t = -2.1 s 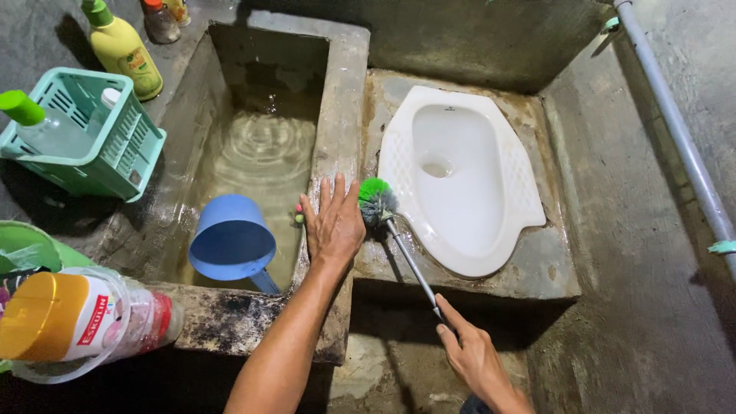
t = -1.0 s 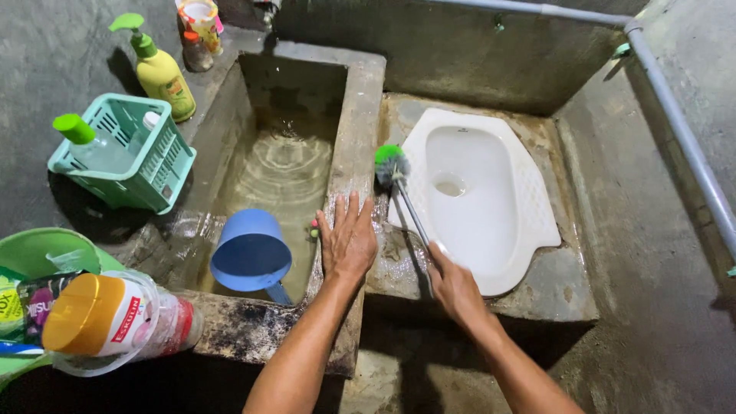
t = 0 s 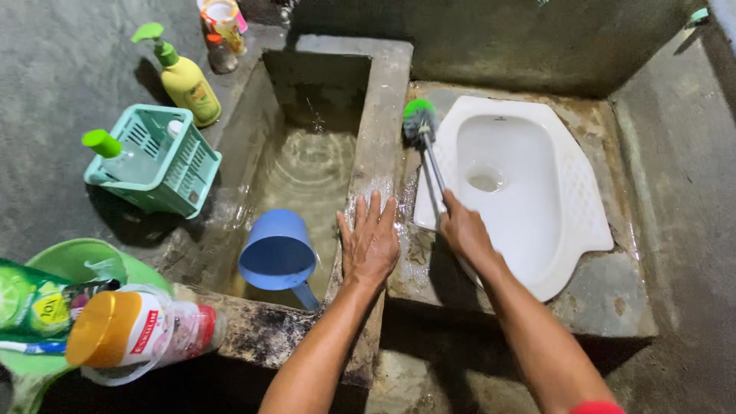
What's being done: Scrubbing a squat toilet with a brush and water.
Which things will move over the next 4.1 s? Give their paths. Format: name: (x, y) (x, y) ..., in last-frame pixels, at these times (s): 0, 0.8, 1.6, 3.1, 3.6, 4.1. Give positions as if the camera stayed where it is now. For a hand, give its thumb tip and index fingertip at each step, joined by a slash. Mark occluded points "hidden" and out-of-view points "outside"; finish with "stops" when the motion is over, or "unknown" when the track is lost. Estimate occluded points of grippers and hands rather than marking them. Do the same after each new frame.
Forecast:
green and grey toilet brush: (430, 153) (434, 135) (430, 137) (440, 167) (442, 169) (447, 144)
right hand: (446, 217)/(445, 196) (449, 190)/(446, 170) (443, 190)/(441, 172) (463, 229)/(464, 207) (464, 230)/(466, 205) (465, 207)/(466, 187)

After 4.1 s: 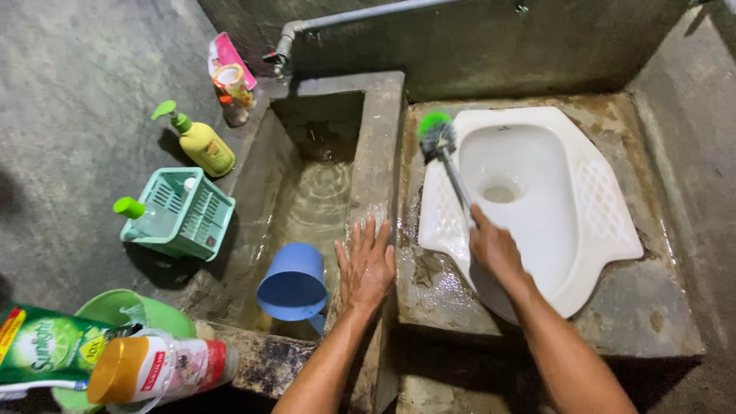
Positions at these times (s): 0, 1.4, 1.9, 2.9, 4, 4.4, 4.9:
green and grey toilet brush: (450, 168) (489, 136) (477, 141) (449, 153) (462, 137) (457, 150) (476, 145)
right hand: (476, 230)/(477, 208) (496, 181)/(502, 162) (494, 186)/(499, 171) (474, 198)/(473, 179) (475, 182)/(483, 164) (487, 199)/(485, 178) (497, 190)/(498, 170)

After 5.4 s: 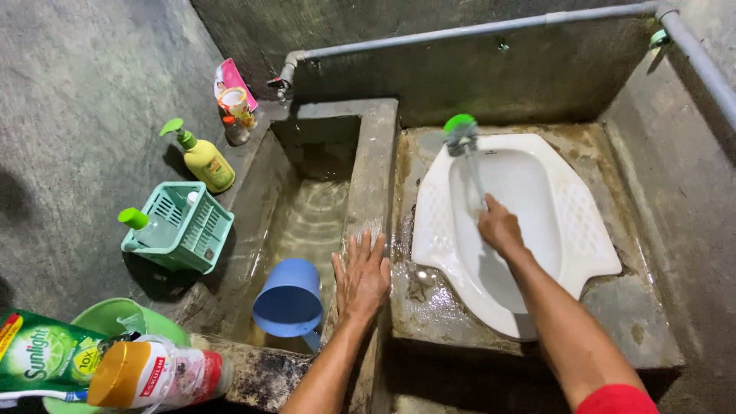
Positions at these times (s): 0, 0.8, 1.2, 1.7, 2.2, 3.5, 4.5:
green and grey toilet brush: (471, 164) (433, 190) (438, 156) (427, 167) (424, 200) (429, 255) (430, 240)
right hand: (486, 211)/(488, 192) (463, 242)/(463, 221) (456, 197)/(458, 181) (446, 209)/(447, 190) (444, 254)/(446, 236) (459, 333)/(463, 303) (456, 307)/(462, 279)

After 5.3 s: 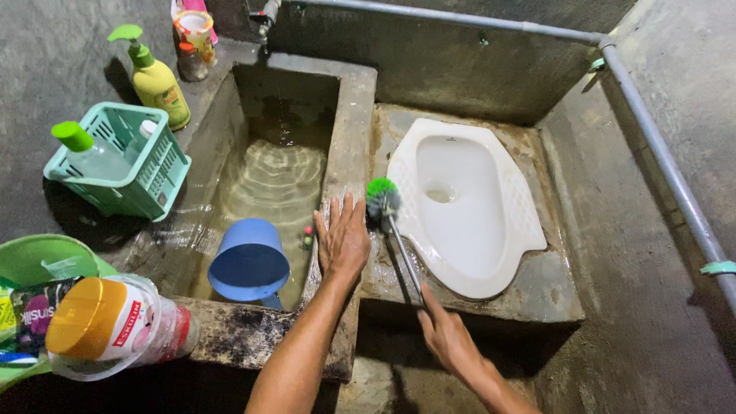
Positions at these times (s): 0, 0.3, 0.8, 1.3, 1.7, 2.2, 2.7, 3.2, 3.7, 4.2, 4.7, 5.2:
green and grey toilet brush: (398, 238) (397, 241) (398, 251) (396, 226) (399, 223) (400, 250) (399, 246) (396, 206) (401, 228) (400, 256) (400, 227) (402, 198)
right hand: (422, 319)/(424, 283) (425, 318)/(428, 288) (425, 329)/(430, 296) (417, 300)/(421, 270) (421, 291)/(423, 265) (431, 331)/(434, 299) (428, 328)/(431, 296) (414, 270)/(419, 247) (422, 294)/(431, 275) (431, 338)/(435, 302) (428, 301)/(431, 272) (423, 258)/(426, 241)

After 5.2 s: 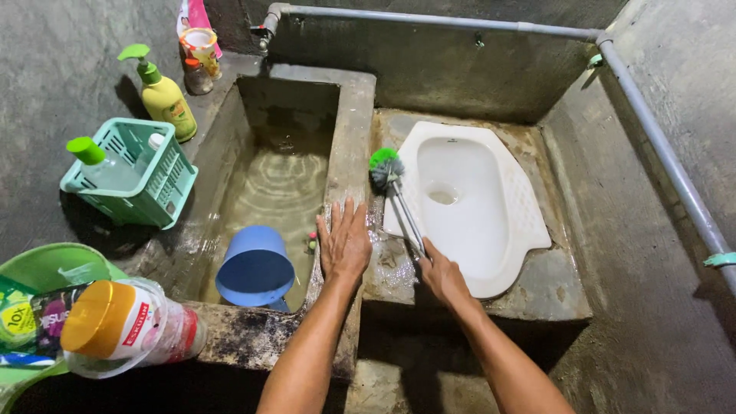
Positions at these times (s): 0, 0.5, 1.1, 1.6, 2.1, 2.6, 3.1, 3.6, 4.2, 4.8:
green and grey toilet brush: (401, 201) (408, 208) (417, 201) (416, 224) (418, 243) (420, 242) (417, 220) (418, 208) (420, 206) (424, 202)
right hand: (424, 260)/(427, 243) (430, 267)/(433, 247) (438, 258)/(441, 241) (442, 288)/(445, 265) (447, 315)/(451, 290) (445, 311)/(448, 287) (439, 285)/(442, 264) (437, 270)/(441, 251) (435, 268)/(439, 250) (438, 262)/(441, 244)

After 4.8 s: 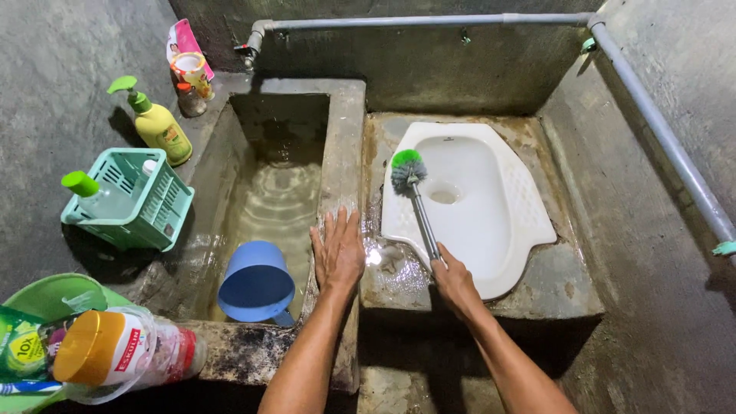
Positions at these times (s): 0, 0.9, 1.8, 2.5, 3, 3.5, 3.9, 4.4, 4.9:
green and grey toilet brush: (419, 206) (405, 215) (399, 176) (409, 160) (395, 170) (396, 149) (386, 138) (392, 183) (389, 209)
right hand: (436, 266)/(440, 248) (440, 273)/(439, 256) (426, 228)/(428, 212) (429, 212)/(429, 196) (420, 222)/(418, 205) (410, 195)/(411, 180) (400, 178)/(402, 163) (411, 236)/(411, 216) (412, 271)/(413, 246)

